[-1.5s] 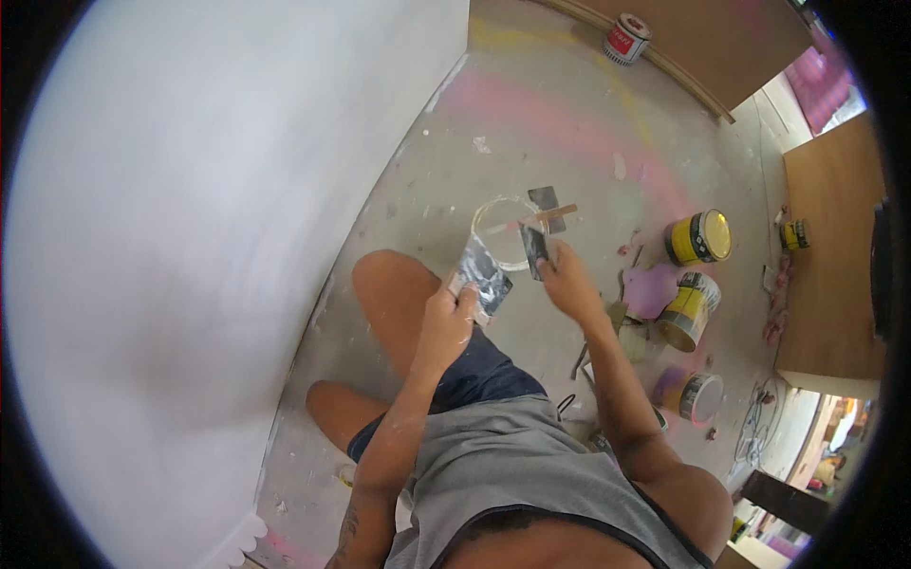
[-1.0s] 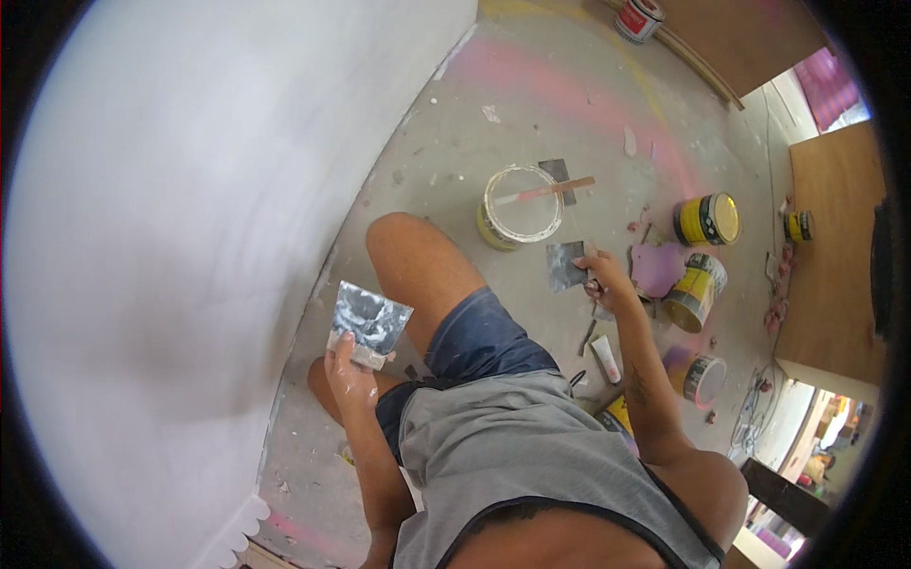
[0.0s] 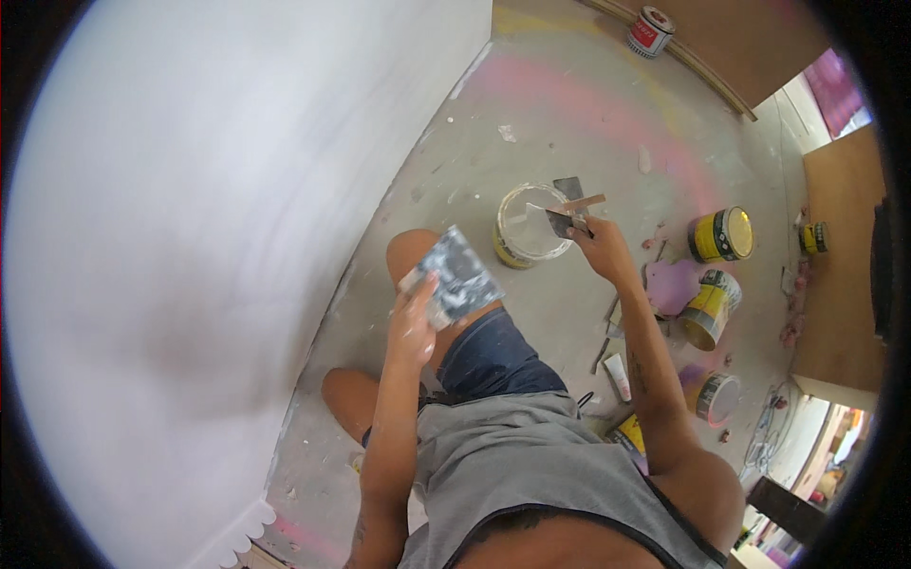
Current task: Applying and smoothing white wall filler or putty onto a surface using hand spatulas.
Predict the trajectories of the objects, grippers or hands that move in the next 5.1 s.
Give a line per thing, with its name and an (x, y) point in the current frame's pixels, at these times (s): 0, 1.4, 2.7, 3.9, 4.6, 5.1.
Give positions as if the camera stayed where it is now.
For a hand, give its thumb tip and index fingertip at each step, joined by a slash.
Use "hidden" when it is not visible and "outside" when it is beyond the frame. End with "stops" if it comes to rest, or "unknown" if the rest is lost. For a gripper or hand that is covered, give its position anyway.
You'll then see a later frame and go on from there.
metal putty spatula with wooden grip: (453, 277) (582, 222) (453, 510) (383, 121) (316, 105) (219, 277)
metal putty spatula with black grip: (567, 225) (526, 226) (345, 483) (346, 344) (359, 382) (365, 399)
left hand: (432, 273)/(441, 266) (506, 258)/(550, 206) (318, 501)/(315, 462) (345, 378)/(359, 328) (360, 453)/(356, 422) (374, 418)/(358, 398)
right hand: (575, 233)/(578, 228) (602, 219)/(582, 198) (435, 489)/(407, 475) (385, 134)/(379, 125) (321, 127)/(318, 94) (241, 294)/(215, 266)

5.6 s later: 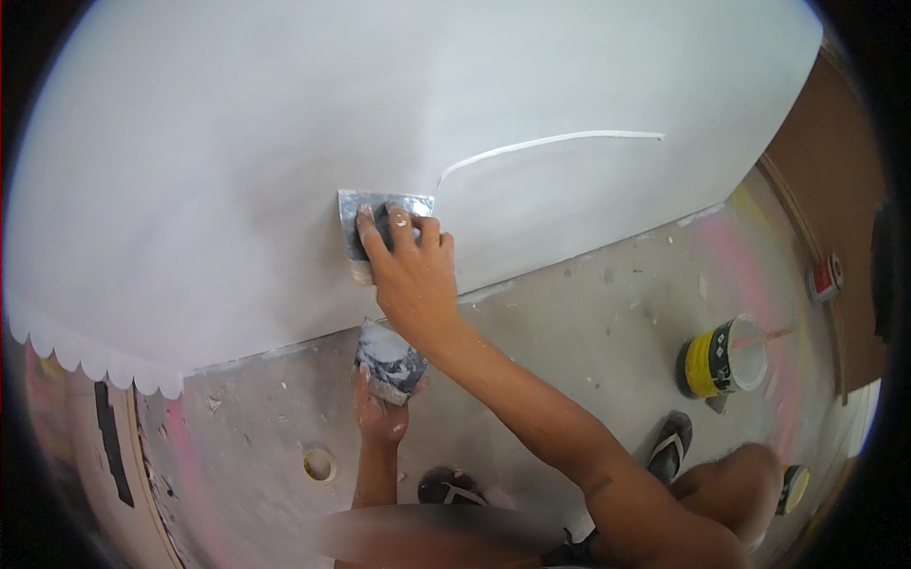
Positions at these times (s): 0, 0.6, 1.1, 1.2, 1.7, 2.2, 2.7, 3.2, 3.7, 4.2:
metal putty spatula with wooden grip: (382, 230) (527, 301) (619, 264) (664, 204) (691, 135) (537, 144) (400, 217) (491, 338) (531, 312) (666, 194)
metal putty spatula with black grip: (389, 361) (481, 324) (526, 343) (506, 353) (432, 412) (413, 409) (391, 377) (433, 346) (459, 333) (467, 373)
left hand: (365, 371)/(378, 347) (449, 316)/(467, 294) (493, 360)/(540, 332) (483, 378)/(530, 348) (416, 440)/(447, 406) (415, 433)/(430, 400) (392, 397)/(386, 369) (406, 352)/(424, 335) (459, 350)/(455, 311) (453, 405)/(490, 370)
right hand: (389, 257)/(372, 209) (539, 326)/(525, 296) (637, 263)/(625, 250) (670, 215)/(664, 206) (686, 150)/(692, 135) (526, 187)/(549, 137) (403, 242)/(398, 199) (484, 336)/(471, 310) (542, 312)/(532, 305) (662, 202)/(660, 192)

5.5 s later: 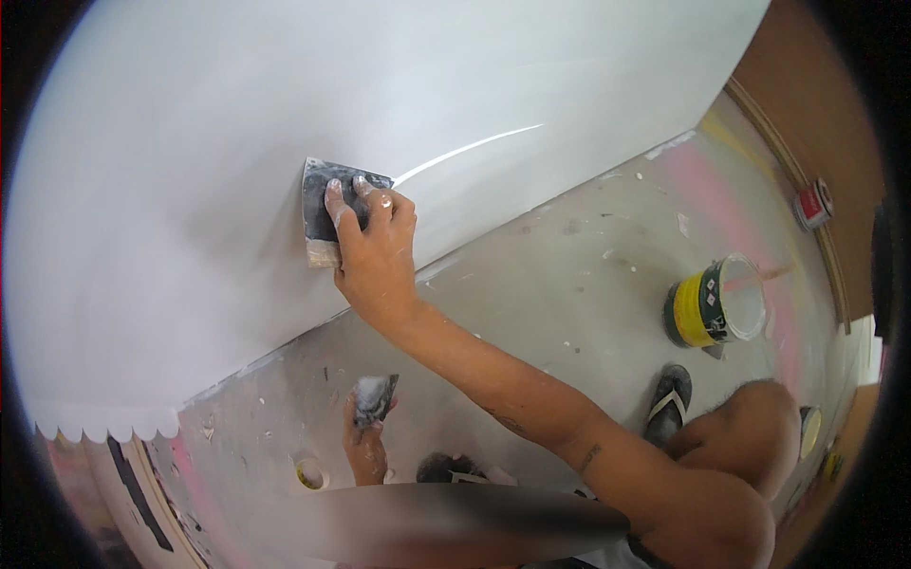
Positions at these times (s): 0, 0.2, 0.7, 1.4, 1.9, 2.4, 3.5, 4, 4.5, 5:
metal putty spatula with wooden grip: (339, 206) (331, 236) (451, 341) (585, 72) (380, 194) (436, 344) (653, 101) (463, 161) (336, 260) (429, 332)
metal putty spatula with black grip: (373, 401) (360, 382) (412, 350) (388, 400) (384, 396) (417, 381) (427, 392) (406, 405) (349, 390) (398, 367)
left hand: (383, 428)/(368, 392) (352, 402)/(349, 373) (365, 345)/(393, 331) (349, 402)/(363, 385) (347, 401)/(366, 380) (375, 387)/(384, 360) (421, 423)/(446, 393) (405, 433)/(421, 404) (330, 405)/(334, 379) (388, 380)/(377, 353)
right hand: (352, 240)/(342, 186) (347, 254)/(327, 217) (451, 353)/(422, 332) (571, 99)/(590, 65) (385, 222)/(384, 172) (449, 360)/(424, 336) (644, 114)/(649, 105) (459, 202)/(482, 147) (351, 283)/(338, 242) (460, 350)/(420, 328)

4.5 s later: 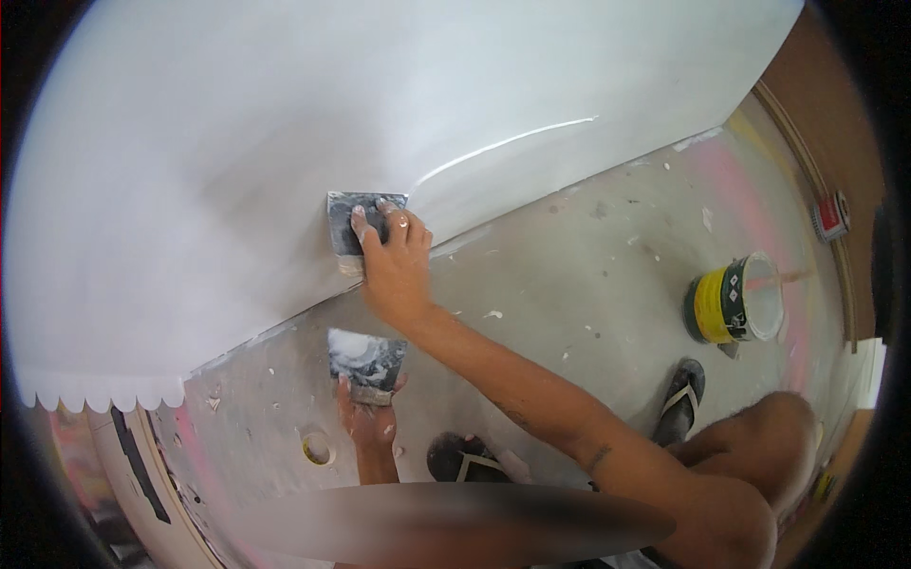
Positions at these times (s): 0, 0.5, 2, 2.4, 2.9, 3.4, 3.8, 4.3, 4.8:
metal putty spatula with wooden grip: (362, 228) (454, 308) (392, 232) (478, 345) (523, 302) (672, 107) (587, 129) (398, 213) (414, 333)
metal putty spatula with black grip: (366, 364) (420, 342) (385, 386) (427, 346) (479, 320) (453, 363) (420, 381) (363, 407) (377, 364)
left hand: (345, 379)/(350, 352) (408, 355)/(398, 327) (350, 393)/(361, 372) (390, 352)/(410, 334) (469, 341)/(495, 304) (439, 395)/(473, 361) (413, 409)/(438, 382) (362, 429)/(346, 391) (351, 371)/(363, 354)
right hand: (376, 253)/(365, 210) (484, 328)/(446, 302) (408, 257)/(389, 222) (472, 348)/(454, 322) (547, 292)/(526, 280) (663, 118)/(664, 109) (572, 144)/(591, 127) (383, 249)/(415, 200) (412, 351)/(383, 319)

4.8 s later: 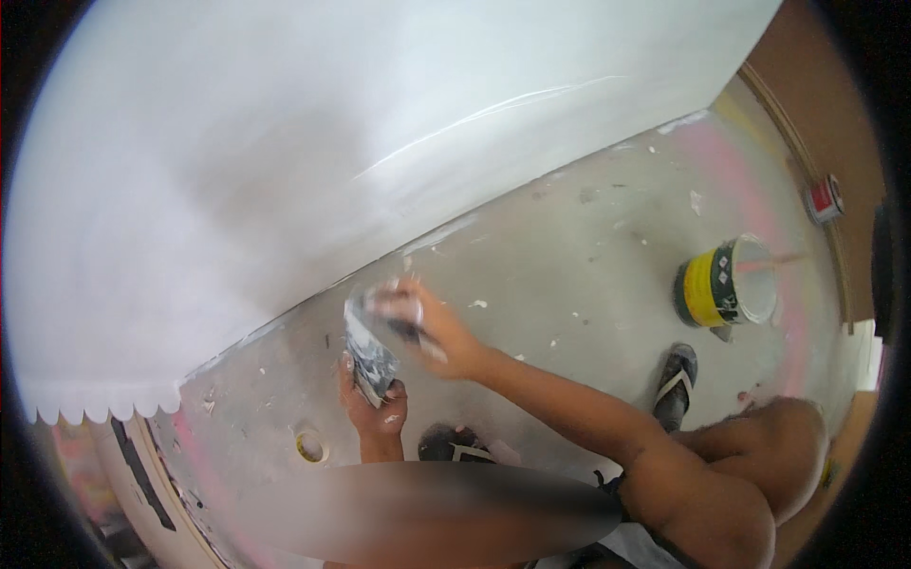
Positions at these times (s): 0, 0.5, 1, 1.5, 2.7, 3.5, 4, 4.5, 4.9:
metal putty spatula with wooden grip: (403, 321) (650, 117) (557, 111) (409, 191) (504, 284) (647, 113) (495, 179) (385, 232) (431, 345)
metal putty spatula with black grip: (369, 356) (422, 373) (408, 389) (405, 395) (463, 308) (442, 363) (407, 385) (349, 388) (396, 344)
left hand: (343, 364)/(355, 347) (386, 370)/(395, 348) (369, 386)/(385, 364) (367, 398)/(378, 370) (461, 325)/(477, 291) (431, 395)/(456, 362) (406, 404)/(401, 380) (330, 407)/(325, 372) (376, 343)/(391, 329)
right hand: (402, 341)/(370, 308) (629, 139)/(643, 112) (543, 140)/(571, 97) (414, 224)/(417, 169) (525, 285)/(506, 273) (632, 124)/(641, 120) (474, 194)/(495, 172) (384, 252)/(405, 215) (434, 340)/(419, 311)

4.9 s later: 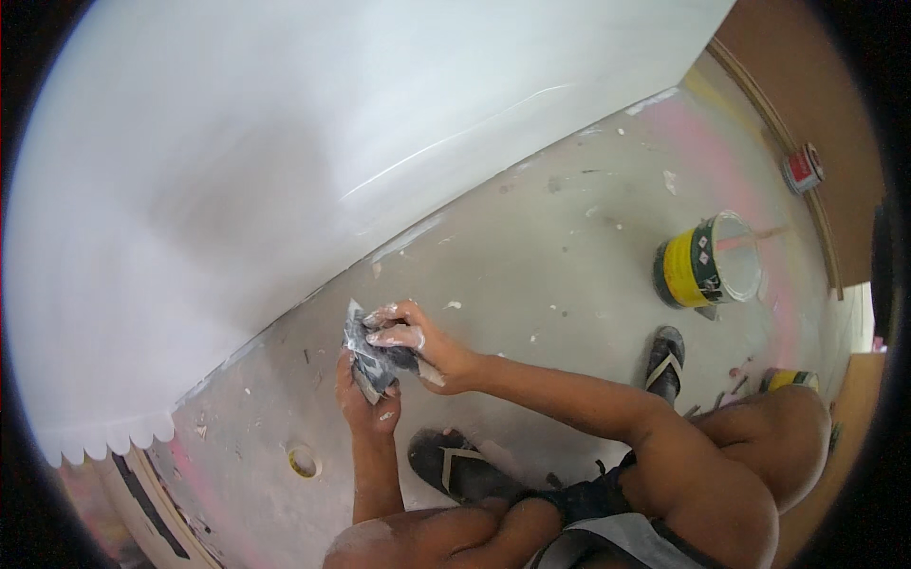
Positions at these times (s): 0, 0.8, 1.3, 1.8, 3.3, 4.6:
metal putty spatula with wooden grip: (399, 356) (561, 101) (400, 202) (386, 269) (416, 191) (568, 194)
metal putty spatula with black grip: (367, 356) (394, 389) (392, 397) (382, 358) (415, 382) (453, 328)
left hand: (346, 356)/(360, 340) (346, 394)/(361, 368) (344, 407)/(359, 378) (361, 373)/(368, 351) (379, 401)/(368, 367) (443, 362)/(472, 323)
right hand: (403, 350)/(381, 323) (550, 125)/(566, 91) (403, 235)/(406, 184) (406, 289)/(386, 253) (416, 225)/(431, 170) (578, 203)/(571, 194)

